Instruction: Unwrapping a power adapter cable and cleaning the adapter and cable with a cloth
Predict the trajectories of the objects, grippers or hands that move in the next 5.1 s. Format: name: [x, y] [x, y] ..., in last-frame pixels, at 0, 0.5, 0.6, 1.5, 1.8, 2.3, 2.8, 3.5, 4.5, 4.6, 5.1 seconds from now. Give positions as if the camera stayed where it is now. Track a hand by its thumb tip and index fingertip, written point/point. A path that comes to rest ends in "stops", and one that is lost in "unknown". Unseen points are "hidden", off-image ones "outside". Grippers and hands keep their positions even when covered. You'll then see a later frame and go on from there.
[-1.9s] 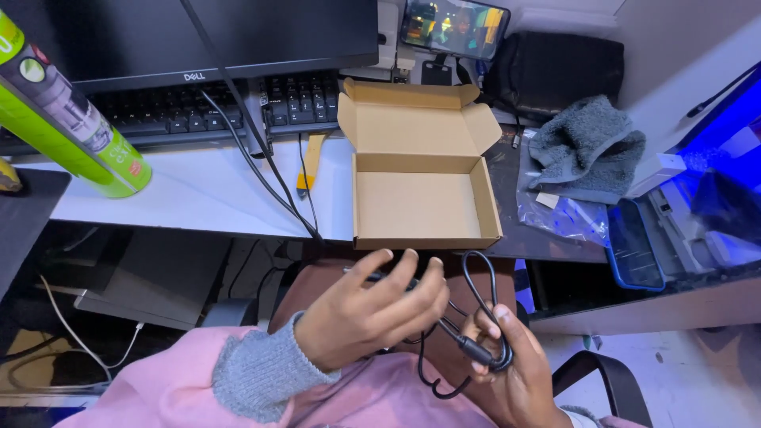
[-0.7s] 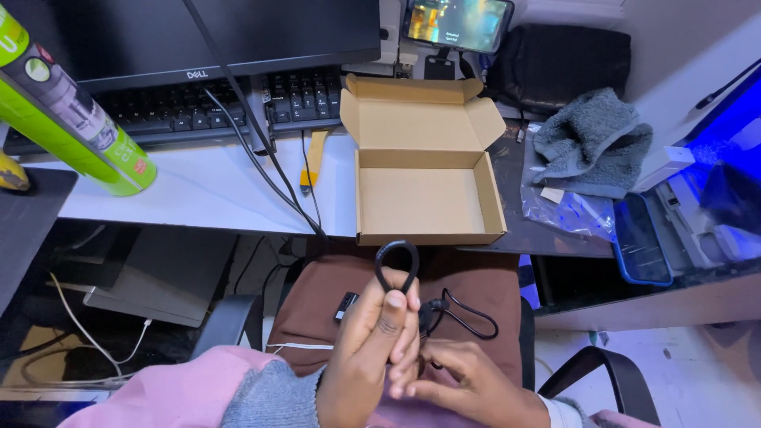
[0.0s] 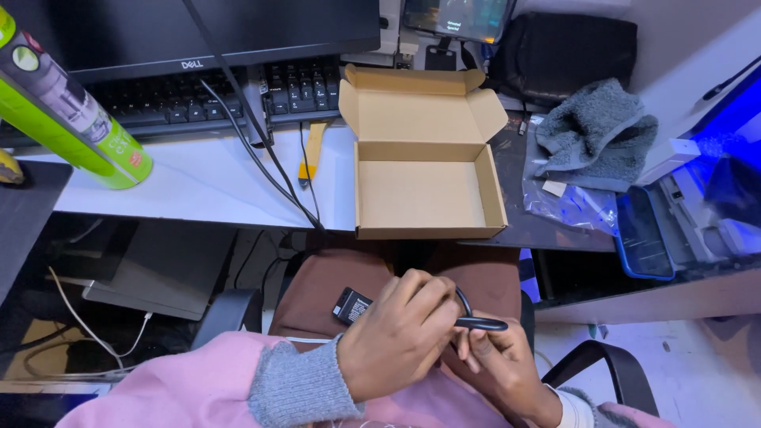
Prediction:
black power adapter with cable: [458, 319] [440, 311] [437, 312] [422, 307] [420, 315] [402, 302] [399, 286] [435, 317] [401, 288] [400, 288] [412, 286]
left hand: [450, 329]/[450, 311] [454, 330]/[441, 314] [455, 316]/[452, 322] [466, 326]/[423, 303] [464, 323]/[444, 314] [419, 271]/[419, 322] [432, 270]/[401, 329] [453, 315]/[431, 296] [430, 270]/[395, 299] [428, 265]/[393, 301] [448, 284]/[418, 299]
right hand: [473, 328]/[461, 361] [464, 337]/[473, 381] [460, 344]/[470, 384] [461, 316]/[445, 344] [432, 359]/[417, 383] [405, 365]/[406, 387] [416, 328]/[425, 325] [443, 312]/[450, 324] [464, 327]/[428, 337] [468, 323]/[438, 342] [467, 318]/[468, 359]

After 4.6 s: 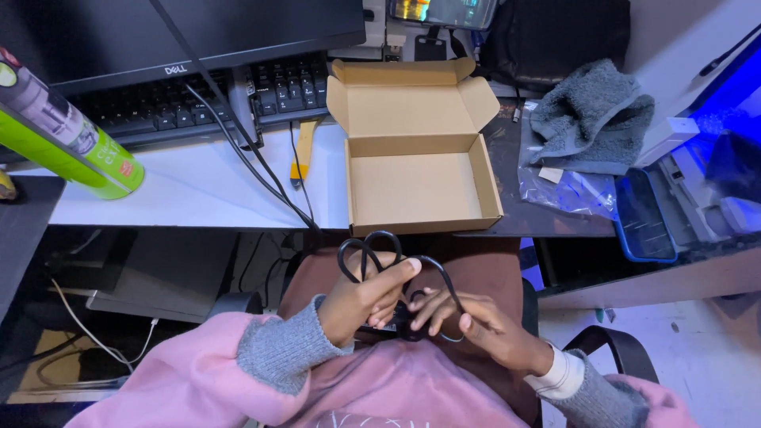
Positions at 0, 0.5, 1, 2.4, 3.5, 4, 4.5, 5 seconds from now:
black power adapter with cable: [392, 285] [405, 283] [405, 305] [425, 341] [427, 335] [432, 350] [428, 346] [392, 370]
left hand: [419, 261]/[385, 299] [440, 280]/[411, 296] [440, 292]/[441, 335] [435, 305]/[425, 317] [411, 304]/[406, 313] [418, 319]/[403, 333] [420, 323]/[427, 320] [399, 343]/[385, 358]
right hand: [461, 319]/[433, 339] [462, 313]/[464, 354] [424, 347]/[427, 395] [434, 346]/[453, 370] [425, 359]/[427, 355] [408, 388]/[397, 356] [416, 357]/[415, 355] [411, 400]/[405, 362]

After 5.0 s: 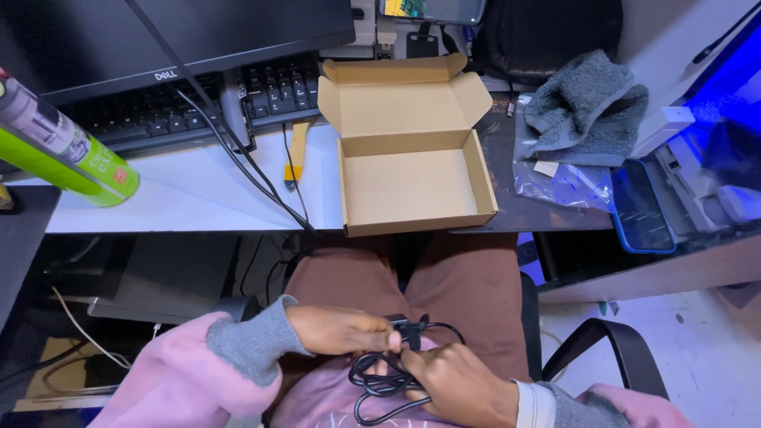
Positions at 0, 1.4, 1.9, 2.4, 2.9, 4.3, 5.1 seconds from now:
black power adapter with cable: [392, 369] [412, 326] [414, 314] [414, 312] [373, 287] [388, 282] [414, 270]
left hand: [397, 341]/[385, 356] [427, 357]/[411, 353] [427, 355]/[397, 336] [435, 331]/[412, 328] [407, 282]/[404, 301] [418, 265]/[400, 274] [443, 299]/[401, 293]
right hand: [412, 397]/[406, 359] [421, 350]/[419, 326] [414, 328]/[422, 325] [418, 313]/[428, 316] [422, 324]/[410, 348] [420, 371]/[406, 323] [440, 302]/[424, 285]

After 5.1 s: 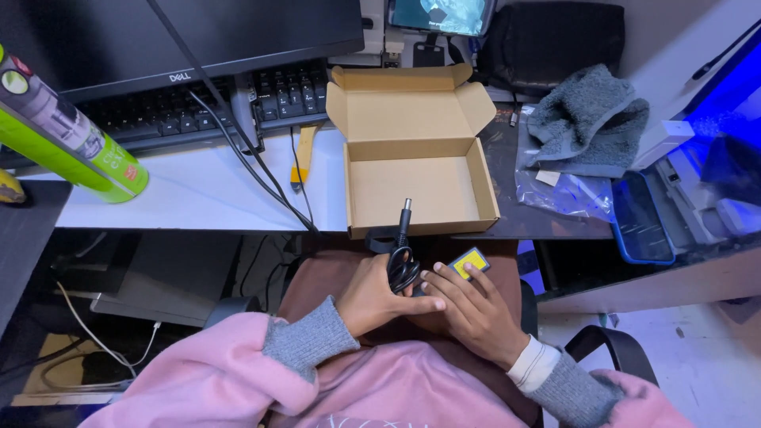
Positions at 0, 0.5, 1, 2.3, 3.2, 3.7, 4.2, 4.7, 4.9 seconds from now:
black power adapter with cable: [416, 273] [424, 284] [419, 291] [445, 307] [471, 297] [465, 300] [458, 305] [436, 353] [434, 352]
left hand: [445, 303]/[403, 296] [433, 333]/[412, 284] [417, 333]/[399, 300] [449, 269]/[455, 261] [406, 300]/[454, 279] [445, 287]/[449, 290] [453, 299]/[445, 301] [467, 391]/[473, 379] [468, 358]/[463, 368]
right hand: [442, 306]/[426, 289] [451, 304]/[429, 293] [439, 313]/[434, 292] [425, 325]/[442, 332] [452, 314]/[466, 327] [451, 322]/[464, 332] [446, 332]/[471, 340] [438, 415]/[443, 404] [429, 409]/[429, 399]

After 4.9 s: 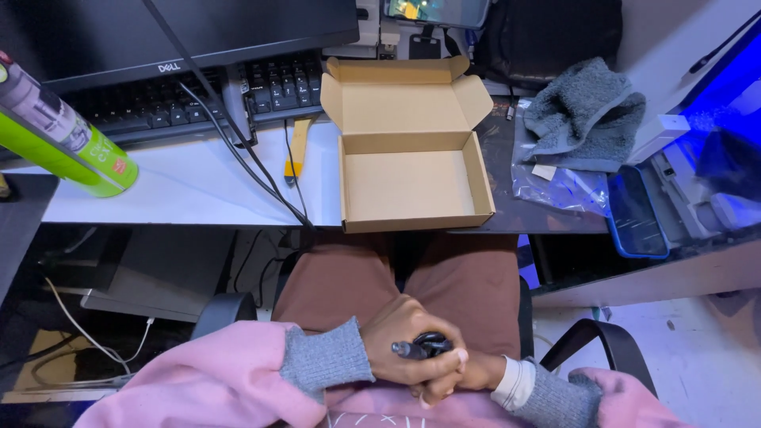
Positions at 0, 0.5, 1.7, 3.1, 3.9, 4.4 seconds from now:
black power adapter with cable: [430, 347] [421, 314] [449, 314] [466, 360] [445, 304] [441, 298]
left hand: [465, 353]/[460, 363] [437, 295]/[418, 319] [444, 306]/[437, 313] [464, 381]/[417, 359] [457, 306]/[435, 315] [457, 293]/[431, 318]
right hand: [425, 403]/[425, 394] [410, 344]/[416, 313] [452, 342]/[473, 347] [488, 426]/[503, 411] [445, 312]/[446, 287] [451, 303]/[435, 309]

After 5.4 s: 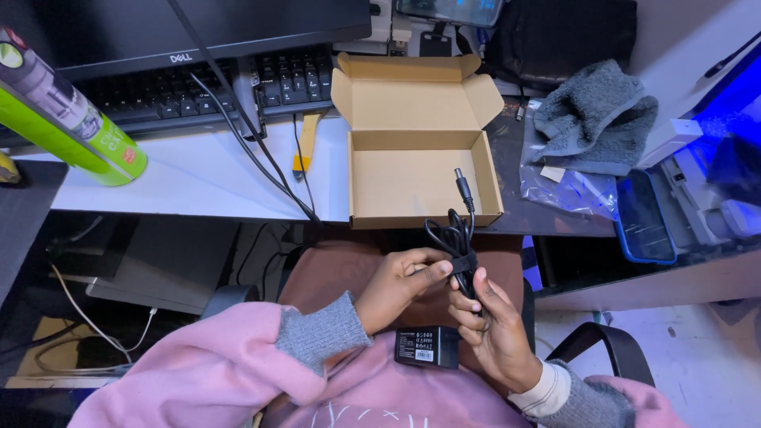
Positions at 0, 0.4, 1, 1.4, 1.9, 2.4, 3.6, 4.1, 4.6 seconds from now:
black power adapter with cable: [458, 278] [461, 279] [461, 302] [459, 294] [427, 295] [401, 375] [450, 296] [456, 296] [456, 299]
left hand: [449, 266]/[455, 266] [448, 269]/[453, 273] [455, 298]/[470, 285] [445, 276]/[451, 284] [419, 271]/[407, 252] [406, 277]/[406, 269] [443, 295]/[444, 295] [443, 289]/[445, 261] [430, 307]/[448, 280]
right hand: [480, 270]/[455, 287] [480, 272]/[468, 297] [481, 298]/[459, 308] [479, 283]/[474, 313] [434, 299]/[443, 325] [423, 382]/[435, 388] [471, 290]/[463, 319] [477, 288]/[473, 318] [478, 293]/[475, 323]

